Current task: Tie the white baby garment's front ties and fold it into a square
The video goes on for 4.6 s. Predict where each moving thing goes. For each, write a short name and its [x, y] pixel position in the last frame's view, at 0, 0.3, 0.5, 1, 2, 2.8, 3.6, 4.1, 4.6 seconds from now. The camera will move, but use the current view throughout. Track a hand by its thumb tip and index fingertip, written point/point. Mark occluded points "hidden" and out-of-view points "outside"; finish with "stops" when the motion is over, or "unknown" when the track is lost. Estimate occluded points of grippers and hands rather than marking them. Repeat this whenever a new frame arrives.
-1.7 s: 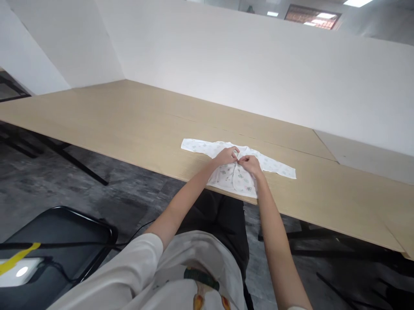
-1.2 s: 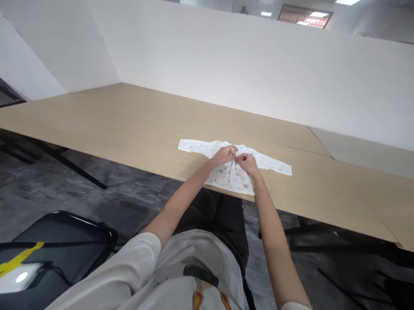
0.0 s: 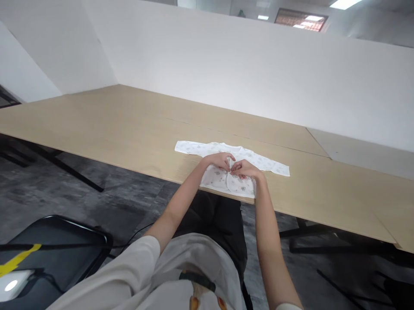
white patterned baby garment: [229, 171] [229, 170] [229, 170] [229, 169] [230, 160] stops
left hand: [229, 172]/[235, 163] [229, 172]/[237, 163] [229, 171]/[237, 162] [230, 158]/[233, 152] unknown
right hand: [231, 175]/[231, 174] [230, 174]/[231, 174] [230, 173]/[232, 173] [233, 166]/[234, 165] [233, 145]/[231, 145] [237, 148]/[233, 145] stops

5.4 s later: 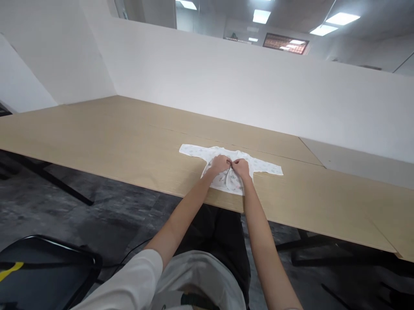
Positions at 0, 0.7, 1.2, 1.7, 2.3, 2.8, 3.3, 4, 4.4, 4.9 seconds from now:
white patterned baby garment: [229, 171] [228, 171] [228, 171] [229, 171] [230, 173] [230, 172] [229, 173] [229, 171] [228, 170] [242, 132]
left hand: [228, 164]/[232, 164] [227, 161]/[231, 159] [230, 161]/[231, 157] [226, 169]/[230, 171] [229, 173]/[231, 172] [229, 169]/[232, 168] [228, 172]/[232, 169] [212, 156]/[211, 151] [200, 152]/[198, 150] [199, 124]/[194, 123]
right hand: [233, 164]/[232, 167] [235, 165]/[233, 165] [233, 164]/[234, 165] [228, 169]/[235, 173] [230, 172]/[236, 175] [231, 172]/[233, 173] [231, 174]/[235, 175] [249, 162]/[249, 164] [270, 167]/[269, 167] [298, 145]/[305, 148]

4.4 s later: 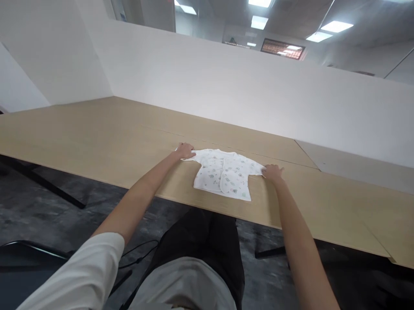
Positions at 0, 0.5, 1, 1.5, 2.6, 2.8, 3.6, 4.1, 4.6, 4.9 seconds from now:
white patterned baby garment: [223, 173] [236, 135] [225, 177] stops
left hand: [195, 154]/[193, 153] [194, 127]/[188, 125] [169, 159]/[170, 156] [172, 158]/[174, 156] [170, 162]/[175, 160] [169, 162]/[175, 160] [197, 152]/[202, 147] [234, 188]/[239, 181] [194, 181]/[201, 179] [197, 182]/[201, 183]
right hand: [265, 171]/[265, 171] [292, 148]/[299, 151] [289, 194]/[292, 190] [293, 192]/[285, 193] [230, 169]/[226, 166] [218, 171]/[215, 169] [172, 260]/[170, 255] [174, 259]/[172, 259] [245, 200]/[238, 191] [244, 199]/[237, 196]

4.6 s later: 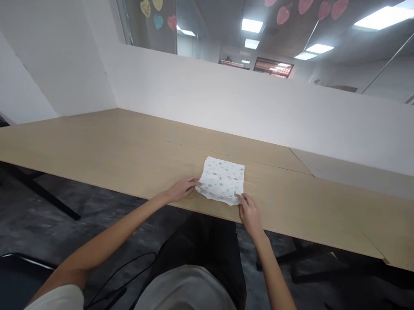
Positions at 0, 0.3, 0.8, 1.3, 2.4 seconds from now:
left hand: [195, 187]/[202, 185] [198, 188]/[202, 188] [203, 158]/[207, 159] [202, 162]/[205, 163] [203, 163]/[204, 162]
right hand: [244, 204]/[237, 196] [243, 204]/[237, 201] [246, 168]/[246, 165] [240, 172]/[240, 171] [240, 174]/[238, 173]

